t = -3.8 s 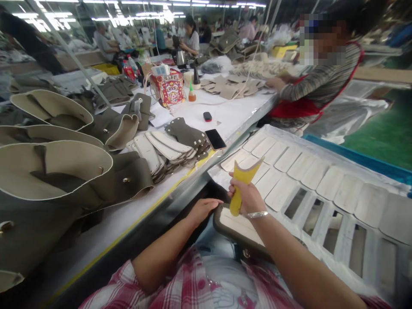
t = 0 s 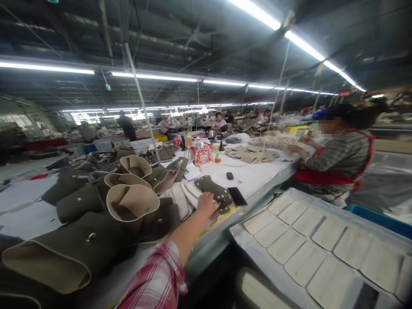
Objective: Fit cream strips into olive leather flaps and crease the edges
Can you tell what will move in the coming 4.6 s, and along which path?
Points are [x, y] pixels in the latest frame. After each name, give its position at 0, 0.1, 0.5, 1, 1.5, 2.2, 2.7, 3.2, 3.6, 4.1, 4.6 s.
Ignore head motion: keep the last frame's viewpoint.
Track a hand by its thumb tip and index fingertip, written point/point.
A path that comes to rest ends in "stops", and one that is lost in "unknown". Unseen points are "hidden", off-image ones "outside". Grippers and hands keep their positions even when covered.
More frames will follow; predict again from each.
olive leather panel with metal studs: [212, 190] [212, 190] [192, 180] outside outside outside outside outside outside outside outside
left hand: [218, 203]/[217, 196] [216, 194]/[214, 191] [193, 182]/[193, 181] [244, 259]/[240, 267] [249, 285]/[240, 290] [248, 277]/[239, 283] [244, 274]/[237, 280] [244, 272]/[236, 279] [247, 275]/[248, 270] outside outside

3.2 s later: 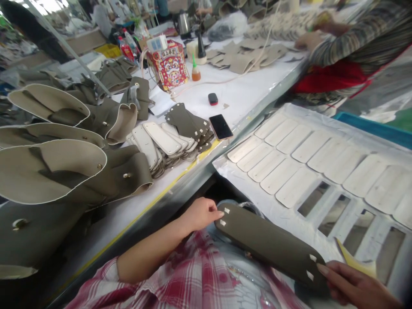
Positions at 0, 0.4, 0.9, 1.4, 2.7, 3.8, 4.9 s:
olive leather panel with metal studs: [270, 244] [268, 242] [274, 249] [279, 247] [272, 241] [271, 240] [267, 243]
olive leather bag body: [254, 259] hidden hidden hidden hidden hidden [265, 269]
left hand: [224, 214]/[216, 219] [227, 215]/[229, 209] [322, 300]/[330, 260] [330, 298]/[330, 263] [226, 217]/[217, 217] [222, 218]/[221, 207] [264, 261]/[269, 222]
right hand: [319, 264]/[332, 287] [331, 271]/[341, 289] [340, 279]/[344, 293] [336, 278]/[343, 292] [225, 231]/[229, 204] [225, 233]/[229, 206] [277, 244]/[281, 229]

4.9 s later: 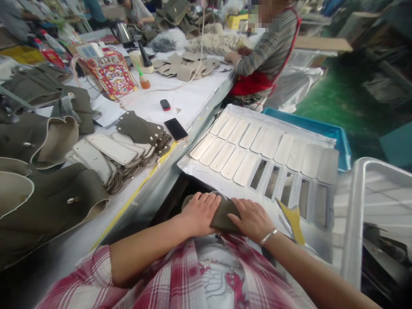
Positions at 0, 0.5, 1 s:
right hand: [231, 212]/[233, 200] [228, 224]/[231, 205] [229, 235]/[230, 198]

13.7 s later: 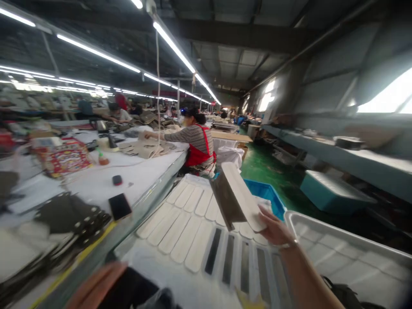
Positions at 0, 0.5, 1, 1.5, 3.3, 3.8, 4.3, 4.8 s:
cream strip with rounded ends: [243, 196] [153, 266] [132, 303] [153, 300] outside outside outside outside
right hand: [259, 212]/[254, 204] [205, 295]/[196, 258] outside/[172, 259] outside/[174, 285] outside/[161, 294] outside outside outside/[185, 289]

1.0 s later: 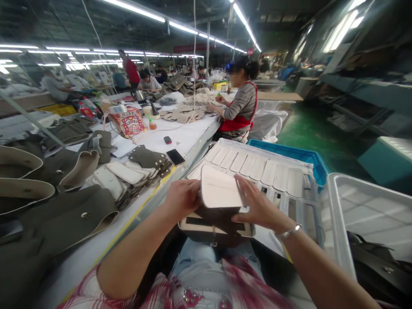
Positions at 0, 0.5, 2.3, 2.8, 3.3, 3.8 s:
olive leather bag body: [216, 231] [219, 233] [212, 232] [209, 239] [210, 237] [212, 238]
cream strip with rounded ends: [221, 187] [223, 197] [212, 208] [207, 223] [208, 222] [215, 222]
left hand: [202, 194]/[201, 192] [196, 214]/[195, 214] [185, 216]/[185, 219] [183, 220]/[182, 210] [182, 219]/[188, 205] [209, 257]/[215, 232]
right hand: [238, 210]/[238, 174] [241, 214]/[236, 192] [233, 221]/[225, 198] [228, 235]/[217, 215] [228, 236]/[215, 216] [247, 208]/[240, 199]

